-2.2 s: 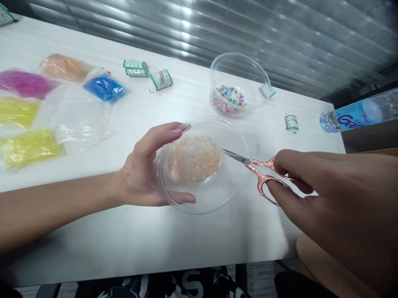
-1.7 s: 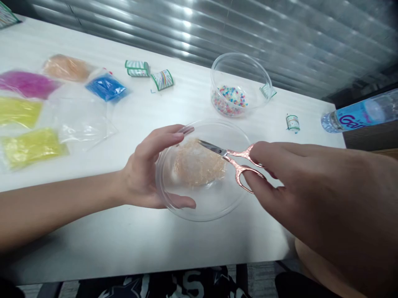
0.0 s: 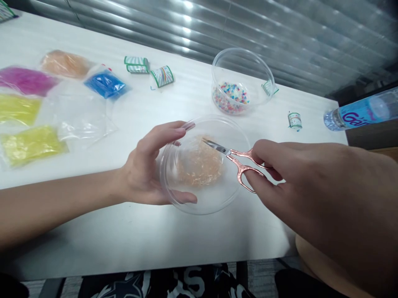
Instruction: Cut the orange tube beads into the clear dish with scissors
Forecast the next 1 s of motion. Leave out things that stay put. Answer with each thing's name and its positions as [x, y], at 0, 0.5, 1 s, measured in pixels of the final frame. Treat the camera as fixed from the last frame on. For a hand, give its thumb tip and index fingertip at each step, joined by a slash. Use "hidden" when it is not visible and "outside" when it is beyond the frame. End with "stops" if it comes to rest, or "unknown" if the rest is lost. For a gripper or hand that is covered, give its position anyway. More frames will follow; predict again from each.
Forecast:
rose-gold scissors: [234, 156] [246, 182] [245, 177]
right hand: [261, 168]/[278, 182] [267, 192]/[294, 201] [267, 185]/[291, 195]

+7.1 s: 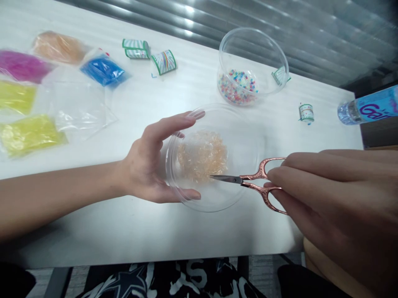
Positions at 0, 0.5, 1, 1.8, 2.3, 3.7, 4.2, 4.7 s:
rose-gold scissors: hidden [266, 153] [266, 151] [296, 129] [259, 237] [202, 215] [204, 210] [243, 221]
left hand: [195, 197]/[192, 117] [189, 229]/[201, 115] [190, 154]/[213, 142] [201, 138]/[220, 148] [210, 155]/[218, 161] [209, 177]/[207, 186] [212, 172]/[209, 180] [210, 154]/[201, 168]

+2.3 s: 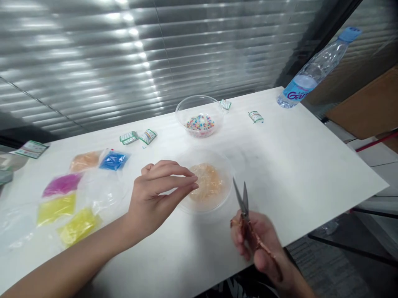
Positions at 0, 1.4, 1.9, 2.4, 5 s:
rose-gold scissors: [246, 222] [212, 228] [213, 225] [241, 218] [237, 221]
left hand: [193, 184]/[195, 186] [199, 197]/[198, 203] [199, 193]/[198, 199] [196, 182]/[193, 194] [192, 177]/[198, 185]
right hand: [263, 274]/[244, 248] [198, 251]/[219, 254] [199, 248]/[220, 252] [228, 233]/[236, 247] [219, 237]/[216, 219]

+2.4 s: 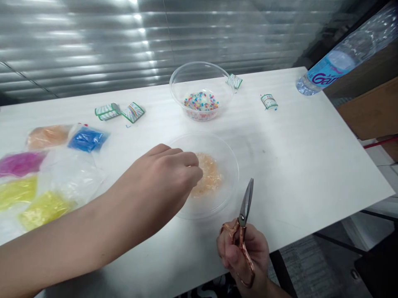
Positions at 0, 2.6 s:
rose-gold scissors: [241, 227] [237, 234]
left hand: [189, 180]/[184, 196] [184, 171]/[191, 181]
right hand: [226, 248]/[231, 258] [214, 251]/[211, 229]

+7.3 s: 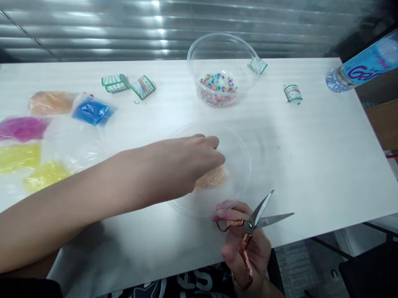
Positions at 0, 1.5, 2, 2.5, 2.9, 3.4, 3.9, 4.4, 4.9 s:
rose-gold scissors: [247, 230] [247, 230] [246, 230] [246, 231] [246, 231] [247, 230] [247, 229] [257, 225] hidden
right hand: [220, 249]/[223, 221] [221, 244]/[221, 219] [221, 245]/[220, 220] [222, 244]/[219, 219] [222, 242]/[219, 219] [219, 241]/[219, 220] [219, 241]/[218, 222] [236, 235]/[230, 220] unknown

